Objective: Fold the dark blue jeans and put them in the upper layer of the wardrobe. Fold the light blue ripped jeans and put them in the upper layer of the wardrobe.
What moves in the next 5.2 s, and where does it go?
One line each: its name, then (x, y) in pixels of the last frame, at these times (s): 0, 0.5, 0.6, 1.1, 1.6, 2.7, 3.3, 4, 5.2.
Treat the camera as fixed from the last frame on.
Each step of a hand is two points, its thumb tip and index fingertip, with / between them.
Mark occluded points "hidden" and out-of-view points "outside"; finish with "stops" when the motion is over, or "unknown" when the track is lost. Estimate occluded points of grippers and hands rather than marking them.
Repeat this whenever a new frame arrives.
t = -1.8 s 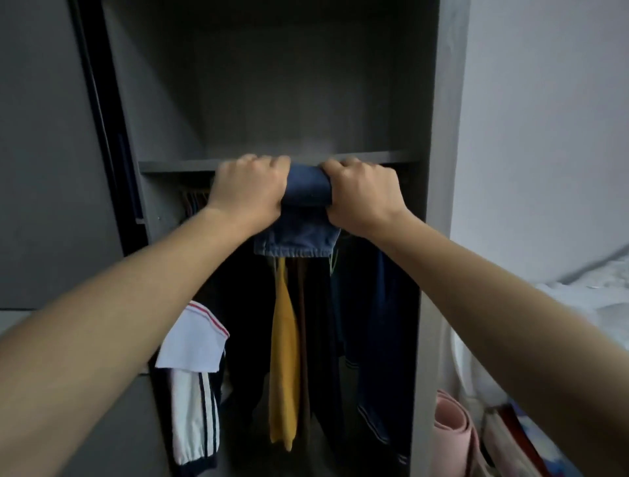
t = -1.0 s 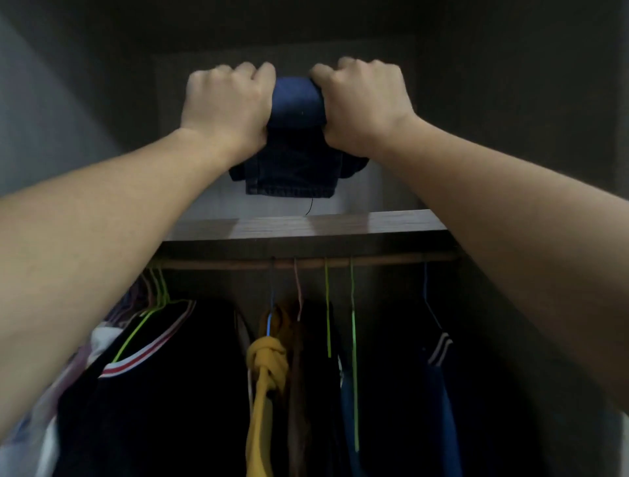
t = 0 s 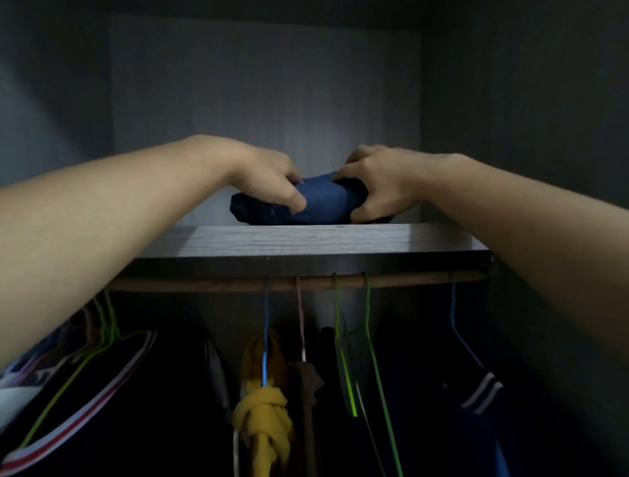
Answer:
dark blue jeans: (316, 200) (307, 202) (304, 202) (242, 214) (242, 214) hidden hidden hidden hidden
left hand: (299, 211)/(295, 203) (275, 202)/(277, 206) (273, 207)/(278, 207) (312, 126)/(296, 100) (524, 235)/(448, 109) unknown
right hand: (347, 217)/(334, 186) (348, 215)/(334, 199) (345, 217)/(331, 195) (389, 156)/(397, 124) outside unknown

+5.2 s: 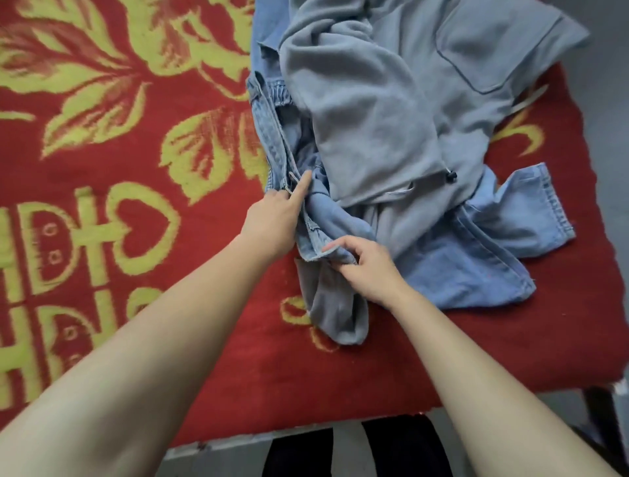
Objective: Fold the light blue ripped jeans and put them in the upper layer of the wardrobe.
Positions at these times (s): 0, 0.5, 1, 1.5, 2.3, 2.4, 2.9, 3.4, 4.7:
light blue ripped jeans: (319, 211) (325, 237) (324, 268) (264, 383) hidden hidden hidden hidden (67, 312)
left hand: (287, 222)/(307, 168) (260, 217)/(273, 197) (263, 287)/(255, 291) outside/(99, 453) unknown
right hand: (334, 267)/(324, 254) (345, 336)/(345, 328) (362, 363)/(350, 332) outside/(386, 450) unknown

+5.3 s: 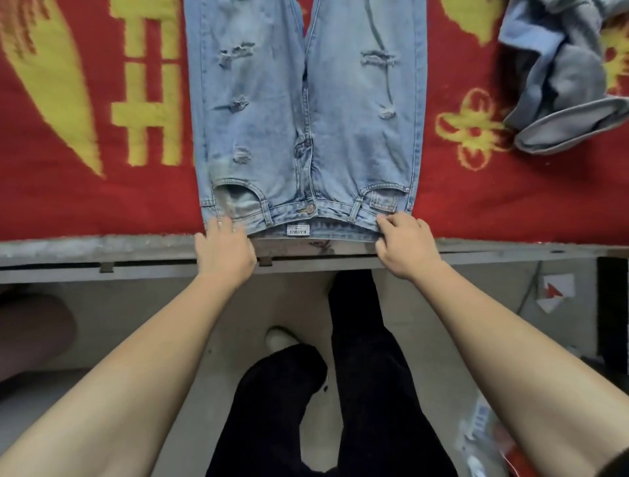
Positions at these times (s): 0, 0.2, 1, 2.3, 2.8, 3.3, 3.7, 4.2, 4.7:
light blue ripped jeans: (307, 108) (309, 110) (311, 128) (277, 83) (245, 106) (229, 100) (253, 128) (255, 47) (254, 61)
left hand: (243, 242)/(235, 233) (282, 227)/(279, 207) (324, 223)/(316, 217) (294, 211)/(294, 203) (198, 216)/(192, 206) (198, 213)/(193, 205) (204, 248)/(199, 242) (216, 116)/(196, 110) (237, 33)/(231, 42)
right hand: (378, 238)/(381, 221) (376, 231)/(380, 218) (404, 200)/(395, 196) (311, 52)/(313, 46) (188, 76)/(184, 67) (225, 95)/(255, 59) (284, 180)/(300, 194) (304, 72)/(318, 56) outside

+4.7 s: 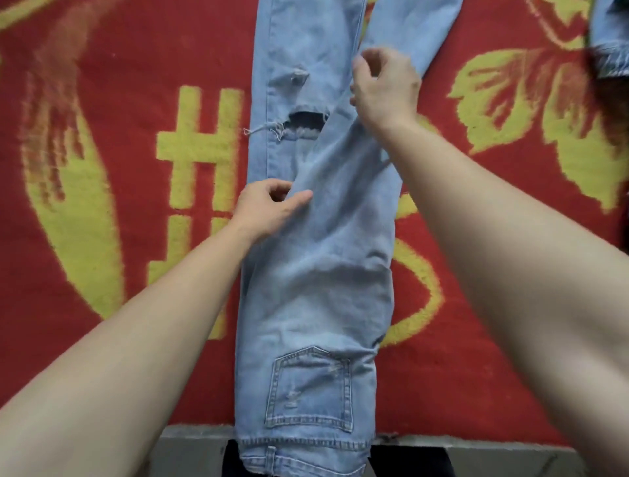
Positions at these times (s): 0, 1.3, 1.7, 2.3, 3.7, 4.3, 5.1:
light blue ripped jeans: (324, 221) (312, 201) (312, 175) (313, 174) (313, 278) (328, 382) (318, 267)
left hand: (308, 192)/(297, 192) (286, 122)/(238, 81) (301, 118)/(245, 65) (301, 117)/(246, 67) (264, 397)/(230, 369) outside (267, 323)/(232, 305)
right hand: (355, 58)/(351, 72) (317, 15)/outside outside outside (336, 404)/(377, 382) outside (373, 317)/(382, 309)

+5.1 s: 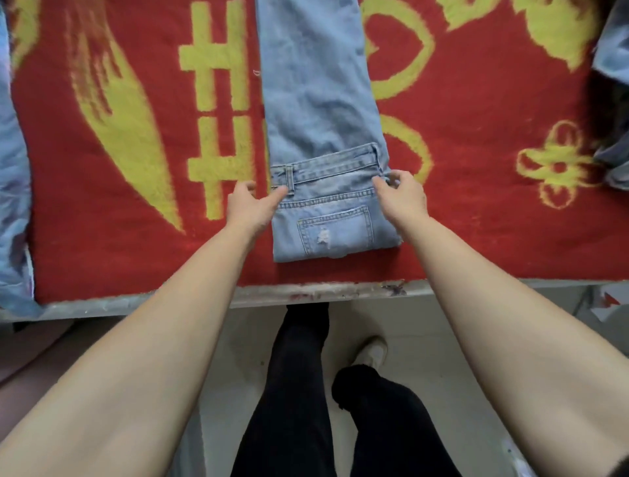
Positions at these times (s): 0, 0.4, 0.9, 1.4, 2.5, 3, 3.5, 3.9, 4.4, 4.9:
light blue ripped jeans: (324, 138) (322, 137) (321, 127) (324, 133) (321, 163) (322, 152) (317, 135) (321, 176) (324, 191) (331, 199)
left hand: (289, 185)/(259, 185) (290, 197)/(278, 202) (286, 170)/(259, 153) (296, 233)/(309, 197) (268, 169)/(261, 157) (278, 145)/(270, 135) (275, 42)/(286, 32) (278, 144)/(282, 151) (293, 193)/(295, 179) (307, 184)/(297, 149)
right hand: (373, 174)/(381, 175) (371, 183)/(382, 180) (370, 156)/(389, 130) (377, 223)/(358, 185) (378, 140)/(385, 132) (360, 126)/(377, 113) (342, 30)/(336, 28) (367, 136)/(373, 130) (353, 179)/(349, 172) (348, 179)/(345, 152)

